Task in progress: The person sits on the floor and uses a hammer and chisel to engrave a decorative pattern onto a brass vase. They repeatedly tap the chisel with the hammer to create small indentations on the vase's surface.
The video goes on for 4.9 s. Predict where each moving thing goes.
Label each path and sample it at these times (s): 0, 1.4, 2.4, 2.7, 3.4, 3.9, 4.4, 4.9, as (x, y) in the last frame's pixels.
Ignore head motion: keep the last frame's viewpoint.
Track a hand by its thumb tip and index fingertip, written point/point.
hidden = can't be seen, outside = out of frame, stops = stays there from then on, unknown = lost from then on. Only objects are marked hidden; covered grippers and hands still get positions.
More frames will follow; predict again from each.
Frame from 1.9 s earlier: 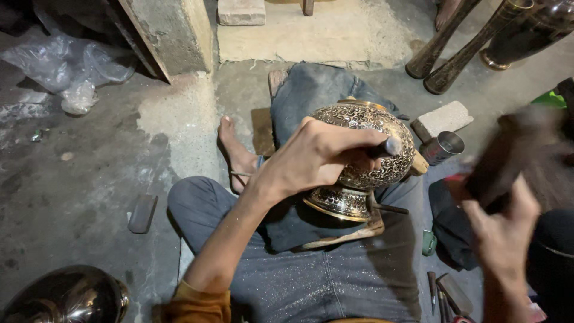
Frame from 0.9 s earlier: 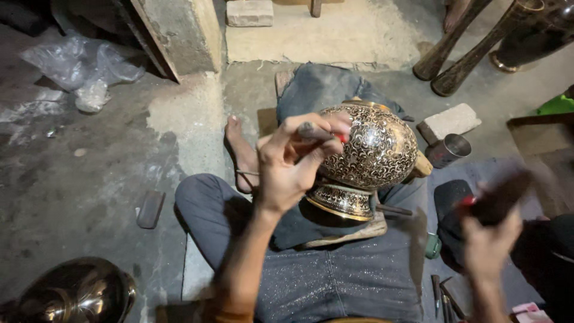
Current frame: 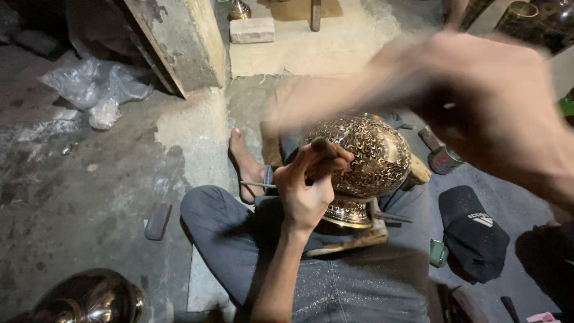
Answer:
metal chisel with red band: (326, 148) (326, 153) (326, 155) (328, 157) (329, 156) (316, 160) (302, 163) (322, 153)
flat wooden mallet stick: (368, 94) (326, 122) (342, 121) (348, 128) (360, 126) (366, 136) (407, 156) (443, 110)
left hand: (332, 155)/(338, 149) (325, 158)/(336, 152) (328, 162)/(339, 154) (325, 163)/(337, 155) (328, 158)/(340, 158) (327, 161)/(340, 153) (320, 167)/(317, 157) (333, 160)/(338, 152)
right hand: (406, 95)/(389, 52) (390, 111)/(339, 71) (419, 120)/(369, 91) (415, 117)/(369, 85) (425, 115)/(385, 77) (429, 130)/(399, 95) (439, 171)/(427, 115) (436, 147)/(460, 93)

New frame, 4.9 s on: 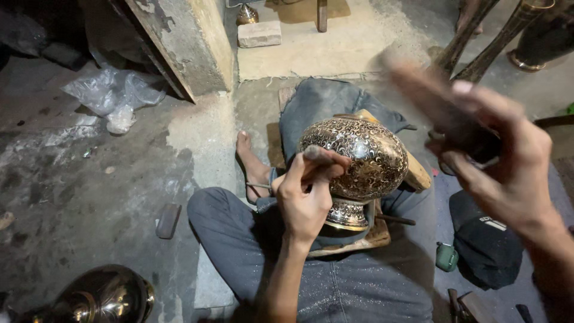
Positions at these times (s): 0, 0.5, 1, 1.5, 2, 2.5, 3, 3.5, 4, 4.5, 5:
metal chisel with red band: (321, 155) (328, 153) (331, 155) (331, 153) (332, 153) (336, 157) (336, 163) (325, 160) (331, 165) (333, 164) (305, 162)
flat wooden mallet stick: (444, 109) (337, 97) (319, 93) (341, 94) (339, 101) (351, 129) (355, 137) (370, 118) (352, 138) (344, 139) (335, 143)
right hand: (438, 148)/(461, 92) (431, 108)/(356, 81) (372, 109)/(322, 59) (386, 112)/(356, 48) (387, 119)/(348, 70) (411, 118)/(363, 93) (417, 127)/(368, 97) (424, 97)/(381, 59) (421, 103)/(358, 85) (411, 107)/(349, 85) (390, 118)/(333, 82)

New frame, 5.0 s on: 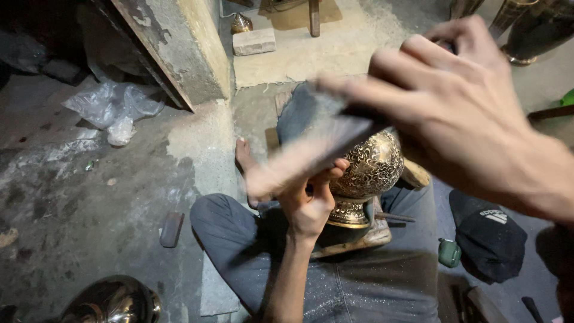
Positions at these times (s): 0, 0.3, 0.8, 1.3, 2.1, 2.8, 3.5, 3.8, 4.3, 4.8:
metal chisel with red band: (304, 165) (286, 164) (314, 168) (328, 167) hidden hidden hidden hidden hidden (253, 194)
flat wooden mallet stick: (332, 144) (368, 159) (503, 223) (390, 105) (316, 153) (321, 167) (303, 176) (326, 173) (323, 178) (504, 160)
left hand: (329, 166)/(334, 160) (306, 164)/(302, 161) (327, 168)/(324, 163) (331, 166)/(337, 164) (329, 176)/(328, 173) (324, 179)/(327, 178) (322, 182)/(327, 179) (323, 183)/(328, 179) (323, 188)/(317, 180) (259, 191)/(252, 191)
right hand: (384, 117)/(326, 84) (428, 151)/(386, 99) (435, 228)/(456, 215) (420, 133)/(431, 86) (379, 119)/(364, 101) (397, 129)/(361, 114) (383, 146)/(357, 120) (383, 150)/(357, 124) (394, 154)/(358, 127) (451, 184)/(460, 187)

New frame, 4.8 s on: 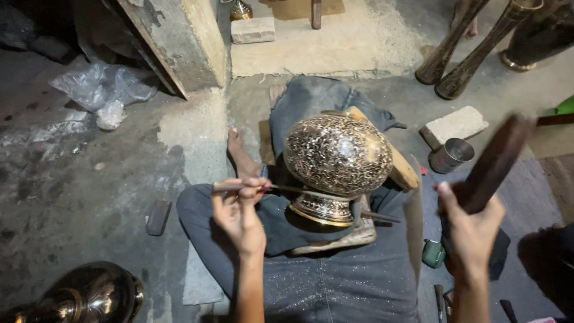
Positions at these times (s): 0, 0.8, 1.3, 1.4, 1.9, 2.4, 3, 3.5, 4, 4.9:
metal chisel with red band: (242, 187) (229, 212) (237, 185) (246, 170) (297, 153) (310, 166) (305, 163) (304, 162) (301, 168) (303, 173)
flat wooden mallet stick: (493, 166) (426, 165) (458, 249) (450, 252) (515, 166) (457, 55) (266, 60) (272, 67) (275, 90) (311, 129)
light wooden block: (395, 159) (381, 152) (431, 225) (426, 234) (418, 243) stops
left hand: (248, 184)/(241, 184) (236, 213)/(228, 210) (244, 182)/(238, 180) (253, 173)/(246, 169) (315, 161)/(306, 155) (323, 165)/(324, 165) (317, 167)/(318, 168) (317, 167)/(317, 168) (312, 170)/(314, 170) (311, 174)/(315, 175)
right hand: (441, 187)/(449, 191) (396, 184)/(414, 177) (424, 251)/(446, 257) (420, 255)/(438, 262) (474, 174)/(501, 167) (430, 97)/(451, 55) (351, 89)/(302, 41) (365, 86)/(292, 46) (349, 87)/(295, 68) (361, 104)/(302, 95)

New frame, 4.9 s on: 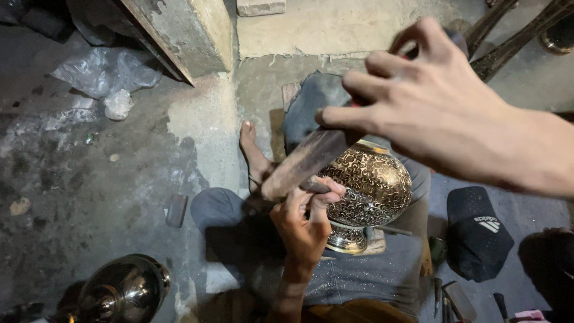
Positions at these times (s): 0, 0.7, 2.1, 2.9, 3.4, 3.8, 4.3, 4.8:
metal chisel with red band: (317, 187) (321, 186) (366, 164) (361, 168) (363, 170) (362, 172) (328, 159) (368, 163)
flat wooden mallet stick: (327, 146) (318, 159) (480, 89) (402, 132) (508, 96) (448, 124) (461, 150) (482, 150)
left hand: (325, 187)/(330, 189) (325, 189)/(327, 190) (348, 172)/(367, 159) (345, 171)/(361, 162) (345, 176)/(361, 161) (351, 185)/(361, 172) (334, 168)/(343, 165) (354, 172)/(375, 157)
right hand: (382, 121)/(320, 112) (366, 122)/(289, 126) (475, 110)/(471, 65) (463, 145)/(427, 104) (460, 117)/(462, 96) (456, 155)/(456, 100) (477, 175)/(471, 135) (442, 173)/(447, 172)

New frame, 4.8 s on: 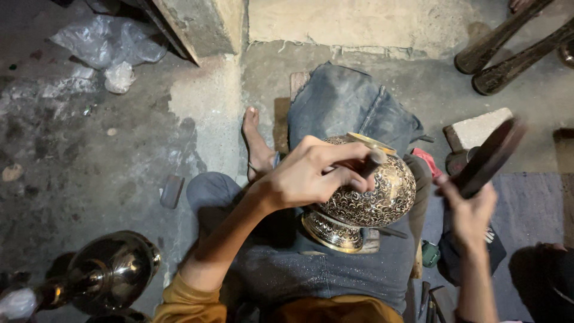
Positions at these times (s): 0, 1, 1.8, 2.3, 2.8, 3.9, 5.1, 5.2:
metal chisel with red band: (371, 162) (372, 168) (378, 166) (376, 166) (375, 168) (338, 145) (346, 146) (346, 149)
flat wooden mallet stick: (486, 160) (398, 134) (522, 103) (544, 131) (455, 124) (505, 117) (485, 31) (366, 116)
left hand: (355, 170)/(379, 156) (350, 180)/(372, 171) (348, 170)/(372, 161) (350, 171)/(372, 159) (345, 170)/(368, 168) (342, 158)/(351, 148) stops
right hand: (442, 179)/(448, 178) (469, 166)/(459, 114) (510, 163)/(535, 127) (490, 164)/(493, 125) (489, 174)/(486, 128) (470, 163)/(482, 130) (418, 94)/(425, 79) (437, 114)/(434, 107)

